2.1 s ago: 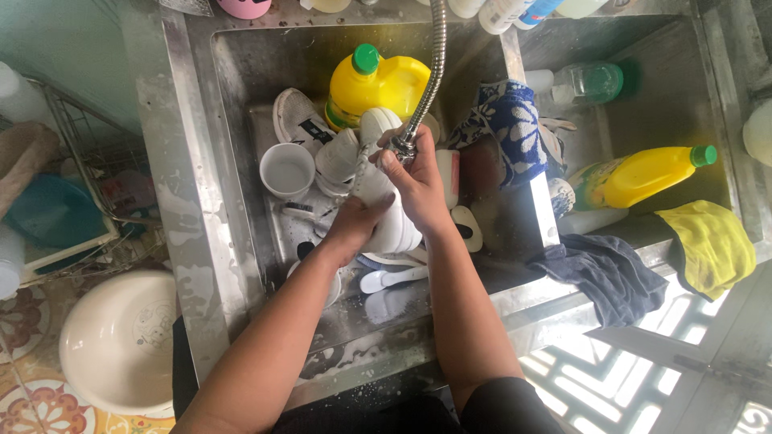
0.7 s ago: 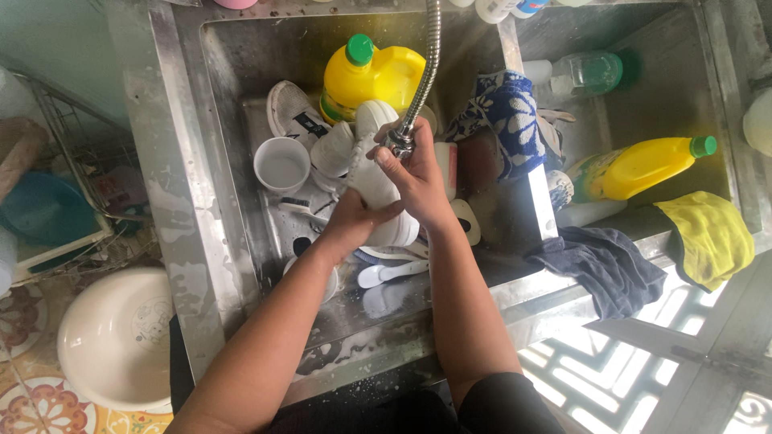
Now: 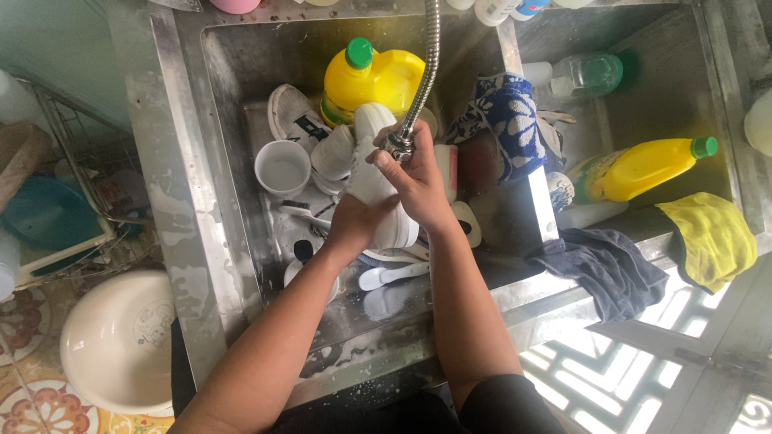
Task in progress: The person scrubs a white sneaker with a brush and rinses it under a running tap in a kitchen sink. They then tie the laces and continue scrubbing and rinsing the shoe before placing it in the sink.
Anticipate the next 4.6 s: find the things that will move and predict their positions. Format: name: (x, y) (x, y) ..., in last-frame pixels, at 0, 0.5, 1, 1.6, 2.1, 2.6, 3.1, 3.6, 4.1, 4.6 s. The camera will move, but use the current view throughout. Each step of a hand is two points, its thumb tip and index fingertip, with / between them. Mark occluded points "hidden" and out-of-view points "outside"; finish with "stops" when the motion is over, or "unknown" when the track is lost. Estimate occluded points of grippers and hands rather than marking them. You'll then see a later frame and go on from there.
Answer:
white lace-up sneaker: (375, 181) (376, 181) (377, 179) (379, 181) (385, 198) (405, 226) (405, 223) (400, 222) (410, 224) (421, 220)
flexible metal faucet sprayer: (404, 133) (405, 131) (403, 131) (406, 131) (410, 131) (444, 126) (422, 122) (410, 123) (423, 122) (445, 119)
left hand: (395, 197)/(393, 200) (393, 194)/(387, 214) (393, 193)/(391, 201) (397, 205)/(369, 220) (400, 235)/(381, 235) (369, 250)/(367, 243) (327, 188)/(336, 178) (355, 221)/(346, 212) (348, 225)/(363, 215) (369, 221)/(358, 231)
right hand: (377, 157)/(392, 127) (378, 158)/(391, 128) (378, 158)/(390, 126) (379, 157)/(393, 128) (380, 156)/(395, 123) (413, 149)/(426, 117) (389, 146)/(396, 119) (379, 143)/(391, 113) (390, 139)/(402, 113) (410, 137)/(420, 107)

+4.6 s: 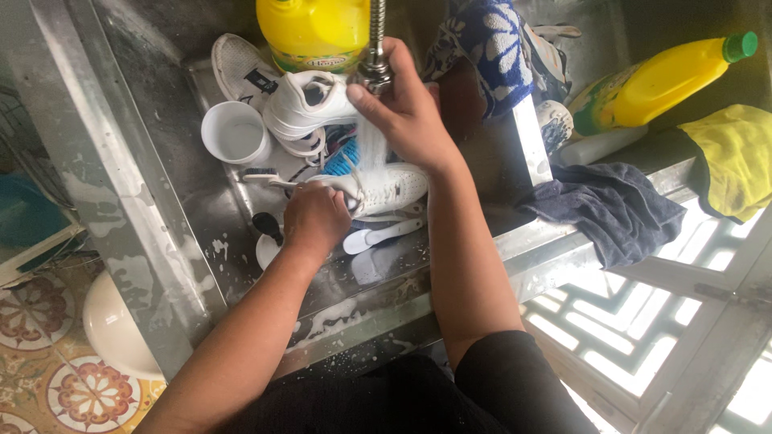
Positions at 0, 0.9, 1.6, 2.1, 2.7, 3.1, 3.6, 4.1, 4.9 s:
white lace-up sneaker: (372, 190) (365, 199) (233, 266) (158, 347) (174, 256) (93, 263) outside outside outside
flexible metal faucet sprayer: (375, 63) (392, 58) (383, 68) (314, 55) (231, 44) stops
left hand: (340, 191)/(331, 202) (348, 181)/(345, 183) (228, 194)/(252, 172) (199, 255)/(226, 223) (191, 276)/(233, 247) (162, 309)/(221, 265) (134, 406)/(181, 377) outside outside/(162, 432)
right hand: (352, 90)/(361, 50) (368, 90)/(375, 52) (381, 60)/(366, 48) (347, 57)/(312, 67) outside outside (199, 404)/(239, 264) (229, 412)/(225, 323) outside/(207, 433)

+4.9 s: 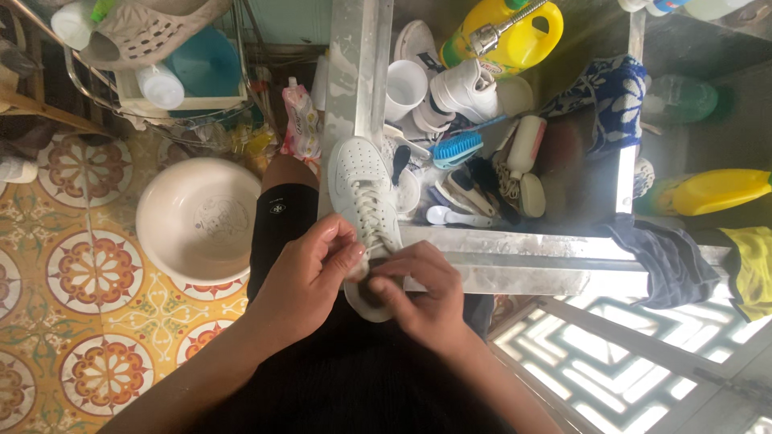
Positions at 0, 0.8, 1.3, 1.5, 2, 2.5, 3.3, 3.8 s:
white lace-up sneaker: (364, 217) (355, 212) (347, 227) (346, 229) (348, 226) (349, 230) (352, 218) (347, 226)
left hand: (361, 245)/(354, 248) (357, 239)/(349, 235) (308, 252)/(289, 253) (316, 270)/(298, 269) (327, 282)/(329, 271) (308, 281)/(304, 279) (350, 243)/(364, 235) (357, 262)/(346, 226)
right hand: (374, 281)/(382, 268) (388, 263)/(384, 269) (415, 239)/(414, 244) (444, 233)/(438, 239) (367, 275)/(375, 246) (403, 271)/(410, 273) (381, 234)/(375, 213) (371, 244)/(392, 219)

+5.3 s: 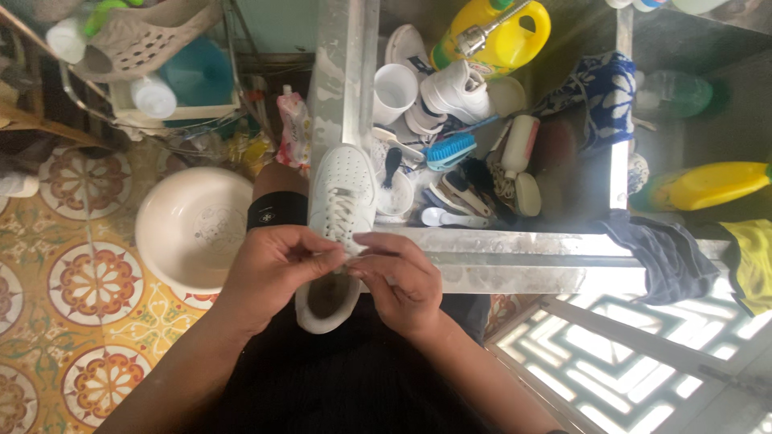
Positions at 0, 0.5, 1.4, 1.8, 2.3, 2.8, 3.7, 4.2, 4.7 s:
white lace-up sneaker: (338, 227) (343, 237) (346, 233) (342, 227) (342, 215) (362, 192) (401, 198) (404, 206) (422, 215)
white scrub brush with dark bristles: (444, 197) (444, 197) (434, 211) (437, 182) (402, 204) (429, 232) (393, 248) (465, 205) (409, 261)
left hand: (335, 258)/(338, 251) (331, 283)/(307, 223) (308, 272)/(292, 277) (319, 267)/(311, 258) (329, 222)/(346, 224) (339, 214)/(356, 207) (374, 219)/(388, 214) (380, 223)/(393, 222) (386, 234)/(403, 232)
right hand: (356, 265)/(362, 260) (440, 213)/(441, 208) (442, 237)/(448, 211) (455, 193)/(446, 186) (399, 210)/(413, 206) (425, 263)/(426, 223) (413, 259)/(416, 232) (458, 232)/(458, 205) (431, 267)/(440, 253)

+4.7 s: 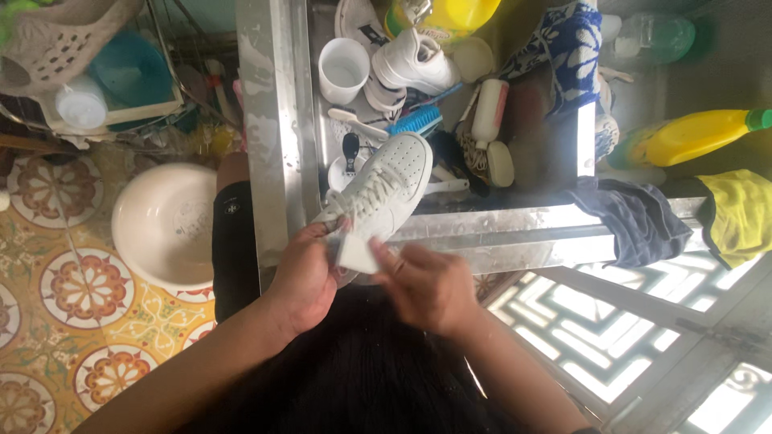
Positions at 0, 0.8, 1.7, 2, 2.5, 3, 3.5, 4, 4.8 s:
white lace-up sneaker: (378, 199) (385, 204) (380, 206) (373, 214) (376, 222) (380, 230) (386, 222) stops
white scrub brush with dark bristles: (359, 254) (376, 243) (403, 208) (393, 226) (423, 200) (420, 216) (383, 242) (384, 242) (395, 230)
left hand: (340, 224)/(359, 219) (346, 241)/(362, 233) (352, 232)/(366, 232) (360, 243)/(373, 254) (367, 249)/(383, 253) (374, 254)/(384, 270) (368, 258)/(376, 256) (368, 254)/(382, 240) (366, 251)/(385, 254)
right hand: (390, 254)/(397, 239) (394, 252)/(389, 226) (415, 236)/(409, 213) (409, 241)/(408, 221) (420, 233)/(421, 229) (420, 238)/(423, 257) (408, 253)/(405, 235) (423, 243)/(421, 247) (422, 236)/(417, 218)

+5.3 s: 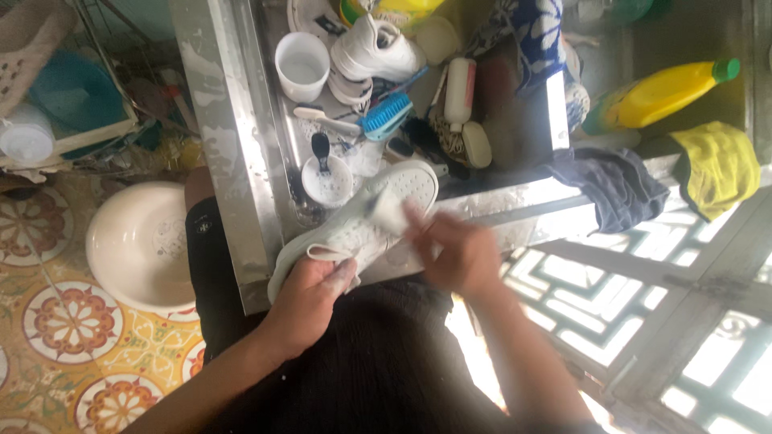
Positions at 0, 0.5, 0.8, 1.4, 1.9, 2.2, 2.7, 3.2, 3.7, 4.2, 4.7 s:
white lace-up sneaker: (356, 227) (354, 224) (351, 224) (340, 209) (269, 161) (274, 182) (275, 199) (269, 179) (323, 195) (393, 142) (427, 119)
flexible metal faucet sprayer: (371, 0) (371, 0) (371, 0) (371, 0) (371, 0) (371, 0) (371, 0) outside (450, 45) (450, 56) (441, 63)
white scrub brush with dark bristles: (392, 211) (402, 208) (408, 207) (435, 181) (345, 201) (349, 201) (349, 201) (349, 201) hidden hidden hidden
left hand: (348, 265)/(367, 265) (342, 261)/(364, 255) (341, 262)/(358, 245) (314, 243)/(330, 231) (250, 197)/(263, 204) (275, 209)/(277, 201) (279, 231)/(258, 194) (274, 199)/(268, 175) (332, 219)/(323, 205) (381, 149)/(390, 142) (386, 78)/(420, 89)
right hand: (402, 239)/(393, 215) (402, 242)/(400, 238) (403, 235)/(396, 218) (435, 213)/(439, 198) (353, 198)/(344, 183) outside outside outside (440, 34)/(437, 27) (453, 31)/(440, 32) (448, 44)/(441, 41)

